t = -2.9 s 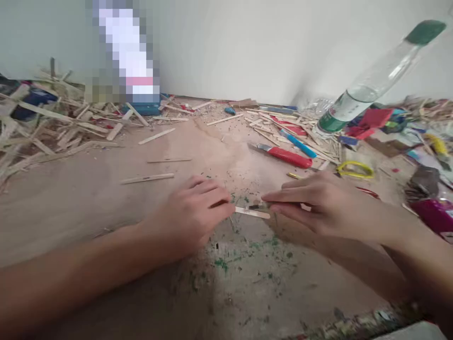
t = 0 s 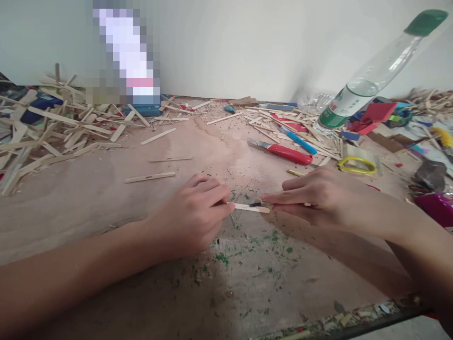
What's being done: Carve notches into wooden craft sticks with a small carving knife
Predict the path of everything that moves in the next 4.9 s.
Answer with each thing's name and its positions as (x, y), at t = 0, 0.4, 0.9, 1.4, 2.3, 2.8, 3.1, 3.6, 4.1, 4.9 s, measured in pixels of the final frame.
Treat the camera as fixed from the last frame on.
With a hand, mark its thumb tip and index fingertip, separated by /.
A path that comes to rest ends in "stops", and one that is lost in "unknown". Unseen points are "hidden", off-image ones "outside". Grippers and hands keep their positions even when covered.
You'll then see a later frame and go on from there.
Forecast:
right hand: (276, 202)/(257, 206) (277, 204)/(256, 207) (275, 204)/(255, 205) (275, 203)/(256, 205) (273, 207)/(257, 208) (274, 205)/(255, 207) (276, 204)/(254, 206) (276, 201)/(253, 205) (272, 202)/(254, 207) (265, 208)/(260, 202)

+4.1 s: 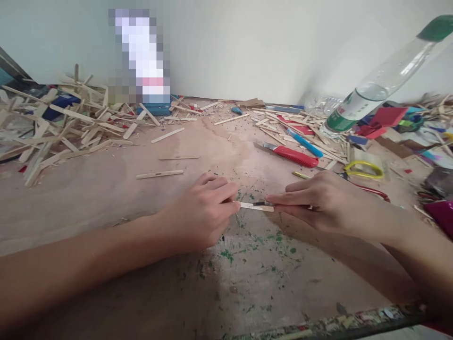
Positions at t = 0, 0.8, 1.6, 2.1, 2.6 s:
right hand: (277, 203)/(259, 207) (269, 209)/(264, 203) (282, 207)/(268, 208) (275, 206)/(265, 209) (278, 203)/(262, 206)

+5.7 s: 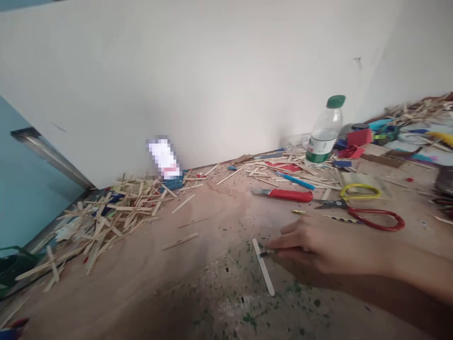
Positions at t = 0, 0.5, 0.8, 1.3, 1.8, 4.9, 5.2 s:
small carving knife with wooden handle: (289, 250) (294, 251) (291, 251) (292, 252) (294, 254) (302, 199) (293, 203)
right hand: (279, 254)/(282, 267) (277, 252)/(285, 269) (278, 253)/(279, 266) (284, 254)/(271, 259) (286, 256)/(274, 261) (289, 207)/(288, 217) (289, 200)/(280, 210)

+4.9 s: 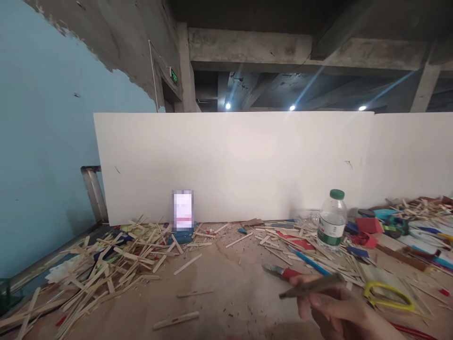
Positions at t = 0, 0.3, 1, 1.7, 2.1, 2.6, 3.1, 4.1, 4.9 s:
small carving knife with wooden handle: (313, 286) (304, 289) (301, 287) (300, 296) (301, 328) (303, 339) (301, 335) outside outside
right hand: (300, 294)/(300, 308) (300, 284)/(290, 296) (301, 284)/(309, 307) (291, 286)/(289, 291) (287, 333)/(289, 335) outside outside outside outside

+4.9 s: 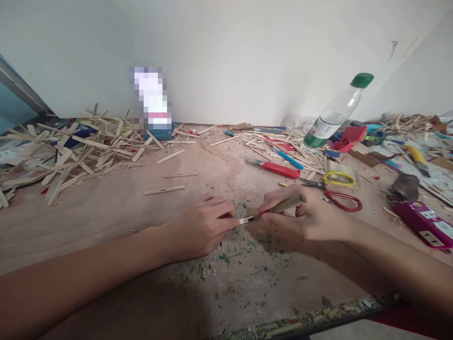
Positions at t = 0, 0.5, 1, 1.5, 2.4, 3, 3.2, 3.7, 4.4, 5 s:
small carving knife with wooden handle: (278, 208) (275, 206) (258, 211) (248, 206) (265, 206) (269, 208) (268, 208) (276, 213) (277, 211) (273, 214)
left hand: (230, 222)/(236, 228) (231, 223)/(236, 228) (232, 228)/(235, 226) (235, 235)/(236, 225) (234, 242)/(237, 227) (236, 241)/(239, 226) (236, 242)/(239, 226) (230, 227)/(235, 227) (226, 222)/(234, 230) (234, 237)/(234, 228)
right hand: (255, 218)/(257, 224) (247, 222)/(256, 223) (260, 172)/(248, 208) (237, 162)/(271, 208) (264, 171)/(257, 190) (259, 214)/(267, 223) (259, 215)/(273, 229) (266, 221)/(254, 222) (265, 221)/(258, 218) (260, 223)/(260, 233)

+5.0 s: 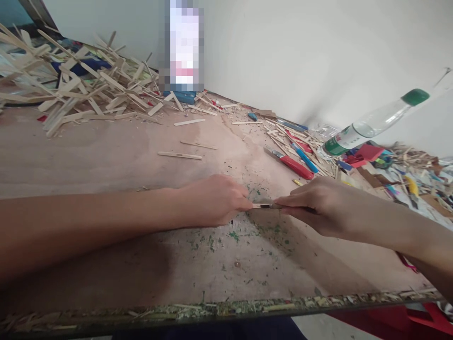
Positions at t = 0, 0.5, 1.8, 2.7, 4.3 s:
left hand: (240, 221)/(242, 212) (231, 202)/(242, 213) (234, 203)/(239, 214) stops
right hand: (279, 213)/(274, 222) (282, 211)/(269, 204) (283, 208)/(266, 207) (286, 212)/(274, 210) (279, 216)/(267, 220)

